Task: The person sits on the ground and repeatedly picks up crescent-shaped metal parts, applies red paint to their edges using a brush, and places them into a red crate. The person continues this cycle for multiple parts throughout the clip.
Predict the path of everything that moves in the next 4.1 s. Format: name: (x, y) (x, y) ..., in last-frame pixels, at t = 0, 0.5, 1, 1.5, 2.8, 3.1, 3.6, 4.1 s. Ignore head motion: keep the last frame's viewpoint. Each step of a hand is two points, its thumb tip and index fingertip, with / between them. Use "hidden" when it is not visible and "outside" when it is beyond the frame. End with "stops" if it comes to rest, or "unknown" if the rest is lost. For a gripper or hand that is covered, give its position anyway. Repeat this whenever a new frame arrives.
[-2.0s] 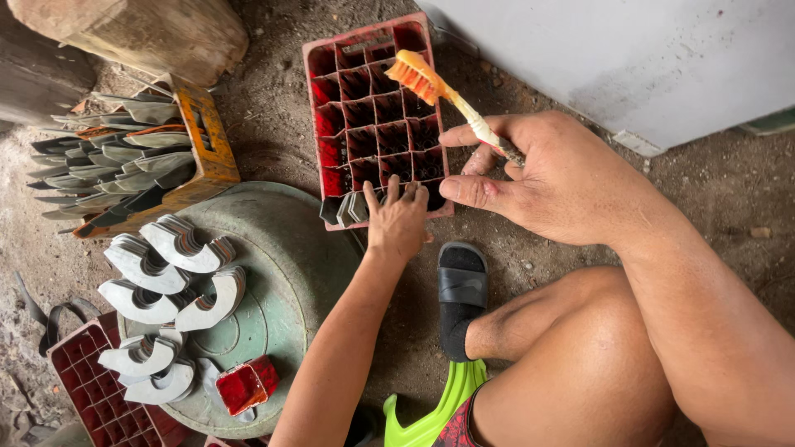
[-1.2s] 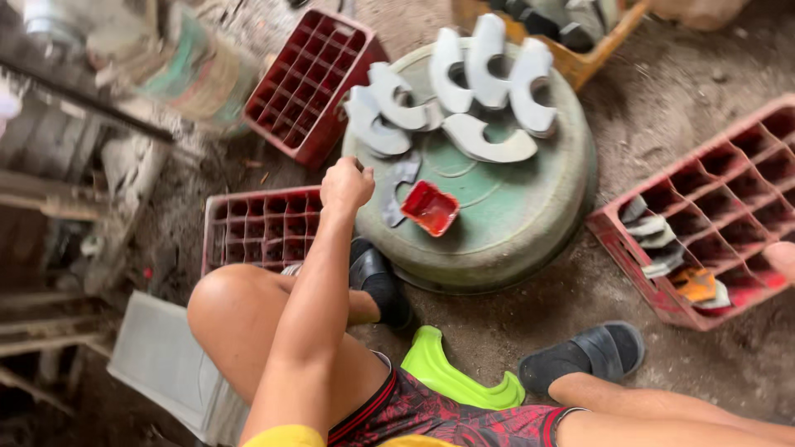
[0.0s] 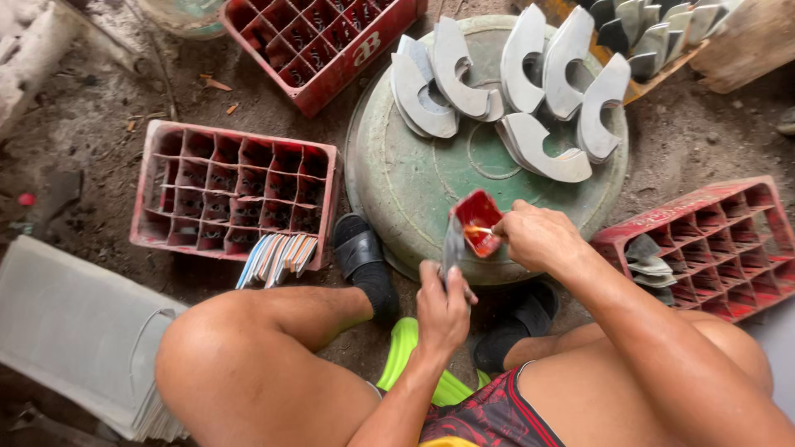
orange-headed toothbrush: (483, 230) (489, 227) (503, 228) (565, 197) outside (620, 168) (541, 167) (561, 149)
dark gray crescent-shaped piece: (452, 246) (479, 265) (486, 261) (484, 257) (442, 216) (472, 183) (480, 158) (498, 153)
left hand: (455, 267)/(450, 278) (482, 284)/(471, 286) (490, 284)/(477, 286) (493, 278)/(479, 279) (439, 260)/(437, 242) (464, 219)/(469, 209) (471, 200)/(479, 192) (490, 205)/(498, 190)
right hand: (508, 240)/(495, 234) (504, 242)/(499, 237) (517, 234)/(513, 226) (587, 218)/(584, 203) outside (653, 201)/(632, 193) (561, 218)/(555, 174) (566, 199)/(572, 155)

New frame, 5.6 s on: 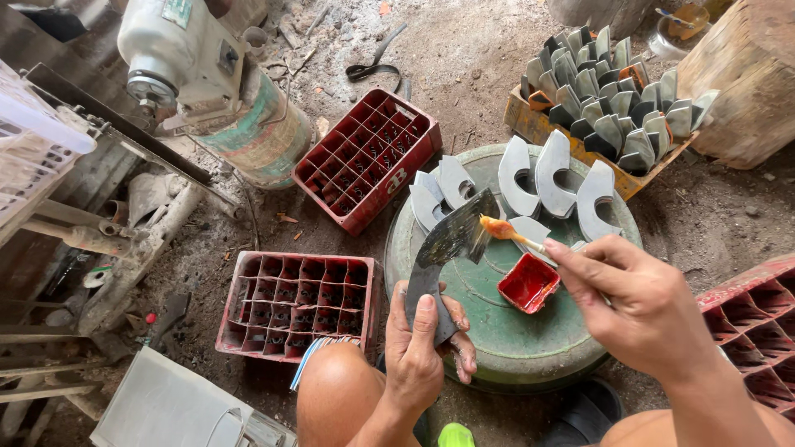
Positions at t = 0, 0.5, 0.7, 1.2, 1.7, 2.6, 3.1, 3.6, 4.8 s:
orange-headed toothbrush: (532, 246) (504, 256) (474, 298) (486, 279) (470, 325) (480, 264) (475, 266) (585, 207) (540, 277)
dark gray crescent-shaped piece: (435, 255) (445, 266) (443, 271) (443, 277) (442, 276) (421, 265) (418, 266) (446, 243) (504, 256)
left hand: (422, 299)/(438, 288) (414, 319)/(442, 306) (390, 331)/(442, 309) (379, 354)/(438, 312) (386, 371)/(439, 313) (382, 332)/(423, 312) (380, 322)/(417, 313) (418, 310)/(422, 284) (466, 313)/(456, 270)
right hand: (566, 276)/(550, 242) (531, 292)/(517, 258) (514, 330)/(482, 296) (525, 310)/(501, 277) (510, 346)/(478, 322) (505, 305)/(491, 263) (505, 304)/(486, 263) (606, 241)/(603, 205) (573, 309)/(552, 273)

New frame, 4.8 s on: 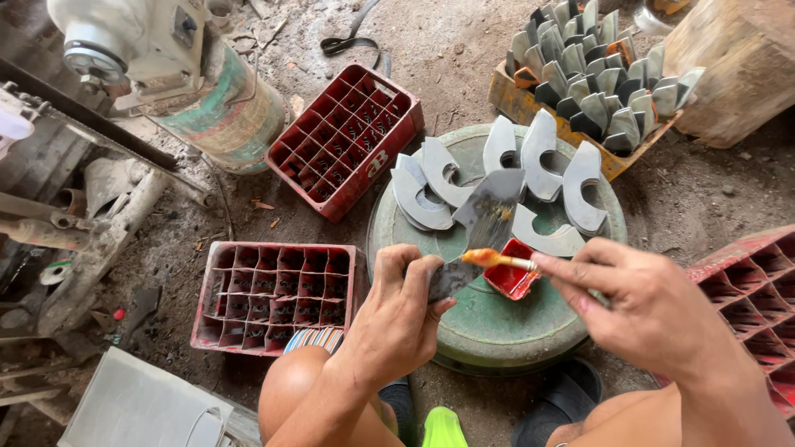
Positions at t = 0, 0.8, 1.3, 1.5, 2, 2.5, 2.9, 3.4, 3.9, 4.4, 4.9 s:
orange-headed toothbrush: (522, 263) (494, 256) (511, 235) (508, 229) (509, 234) (545, 203) (541, 211) (506, 253) (479, 259) (456, 289) (502, 306)
dark gray crescent-shaped piece: (484, 242) (474, 233) (468, 240) (471, 237) (479, 243) (479, 239) (476, 238) (455, 227) (447, 227) (437, 222) (476, 285)
left hand: (446, 302)/(436, 258) (439, 296)/(430, 256) (435, 296)/(425, 255) (436, 295)/(426, 254) (441, 302)/(435, 261) (441, 304)/(433, 261) (445, 306)/(428, 258) (409, 302)/(396, 228) (409, 295)/(386, 224) (409, 290)/(371, 221) (412, 313)/(429, 232)
right hand: (554, 295)/(534, 259) (532, 289)/(505, 255) (542, 272)/(524, 235) (539, 265)/(522, 232) (539, 263)/(523, 231) (568, 236)/(560, 204) (572, 246)/(558, 213) (545, 281)/(521, 248) (513, 296)/(492, 263) (490, 322)/(466, 289) (502, 331)/(510, 307)

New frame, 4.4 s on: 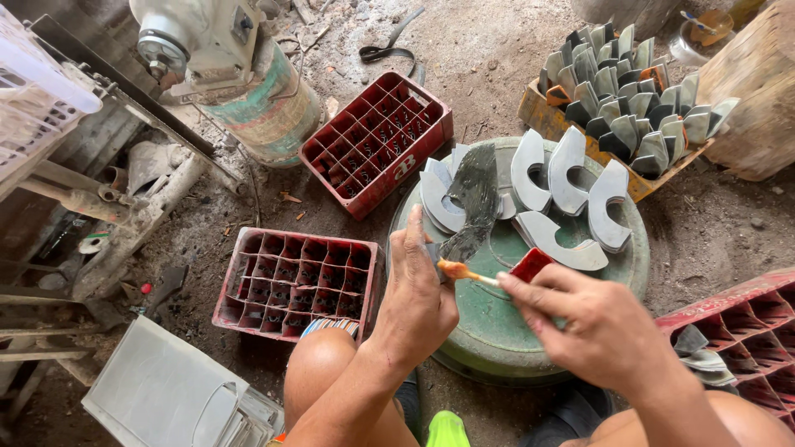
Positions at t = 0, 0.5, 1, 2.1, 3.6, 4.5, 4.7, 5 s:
orange-headed toothbrush: (488, 281) (534, 301) (569, 256) (549, 280) (552, 278) (581, 249) (529, 245) (533, 234)
dark gray crescent-shaped piece: (476, 214) (509, 279) (508, 235) (534, 313) (462, 322) (486, 276) stops
left hand: (440, 278)/(413, 206) (441, 301)/(469, 222) (541, 325)/(518, 245) (491, 342)/(495, 323) (430, 342)/(436, 324) (469, 293)/(505, 279) (468, 297)/(509, 276) (466, 294)/(502, 274)
right hand: (520, 316)/(499, 281) (532, 326)/(542, 304) (513, 283)/(548, 278) (563, 299)/(560, 295) (568, 300)/(567, 285) (608, 273)/(594, 255) (552, 271)/(545, 247) (552, 269)/(548, 237)

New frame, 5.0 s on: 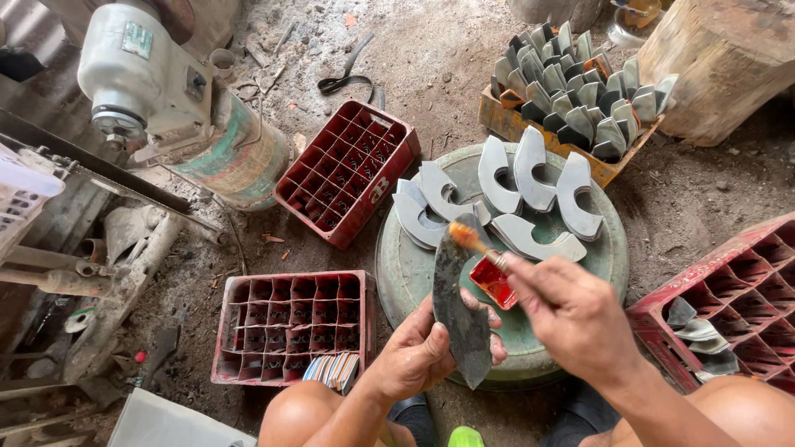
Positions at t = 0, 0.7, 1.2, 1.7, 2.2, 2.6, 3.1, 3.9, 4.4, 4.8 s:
orange-headed toothbrush: (492, 256) (490, 257) (507, 240) (497, 261) (513, 241) (535, 259) (541, 264) (544, 270) (542, 248) (538, 261)
dark gray crescent-shaped piece: (452, 302) (449, 301) (436, 294) (441, 295) (449, 301) (466, 279) (476, 288) (489, 299) stops
left hand: (438, 329)/(471, 300) (447, 342)/(472, 307) (438, 335)/(462, 301) (443, 338)/(468, 303) (453, 346)/(473, 310) (437, 313)/(439, 277) (437, 319)/(447, 284) (426, 323)/(455, 291) stops
right hand: (516, 287)/(507, 257) (509, 281)/(504, 254) (524, 274)/(519, 245) (513, 290)/(506, 263) (526, 269)/(522, 245) (566, 282)/(558, 258) (569, 281)/(558, 258) (570, 280)/(560, 260) (568, 267)/(558, 247) (565, 277)/(556, 258)

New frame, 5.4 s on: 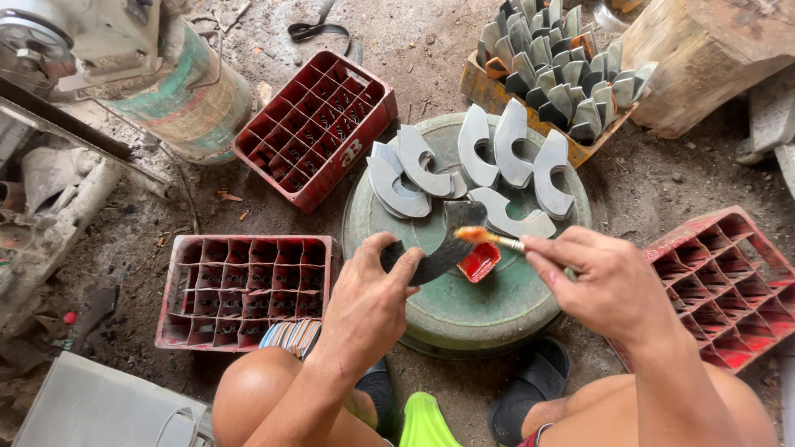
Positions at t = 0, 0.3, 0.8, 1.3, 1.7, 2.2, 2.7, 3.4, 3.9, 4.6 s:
orange-headed toothbrush: (509, 243) (500, 251) (487, 259) (507, 227) (515, 217) (521, 219) (622, 167) outside outside outside
dark gray crescent-shaped piece: (445, 255) (442, 252) (450, 258) (455, 259) (450, 258) (447, 252) (492, 263) (709, 324) outside (686, 349)
left hand: (414, 285)/(417, 250) (411, 285)/(414, 249) (414, 290)/(418, 252) (408, 290)/(424, 259) (411, 290)/(419, 257) (417, 292)/(418, 252) (448, 296)/(465, 256) (636, 392)/(640, 281) outside/(763, 375) (706, 377)/(664, 350)
right hand: (532, 263)/(524, 241) (527, 273)/(519, 248) (516, 274)/(507, 250) (530, 243)/(525, 223) (541, 238)/(540, 217) (538, 246)/(534, 221) (588, 214)/(619, 176) outside/(774, 270) outside outside

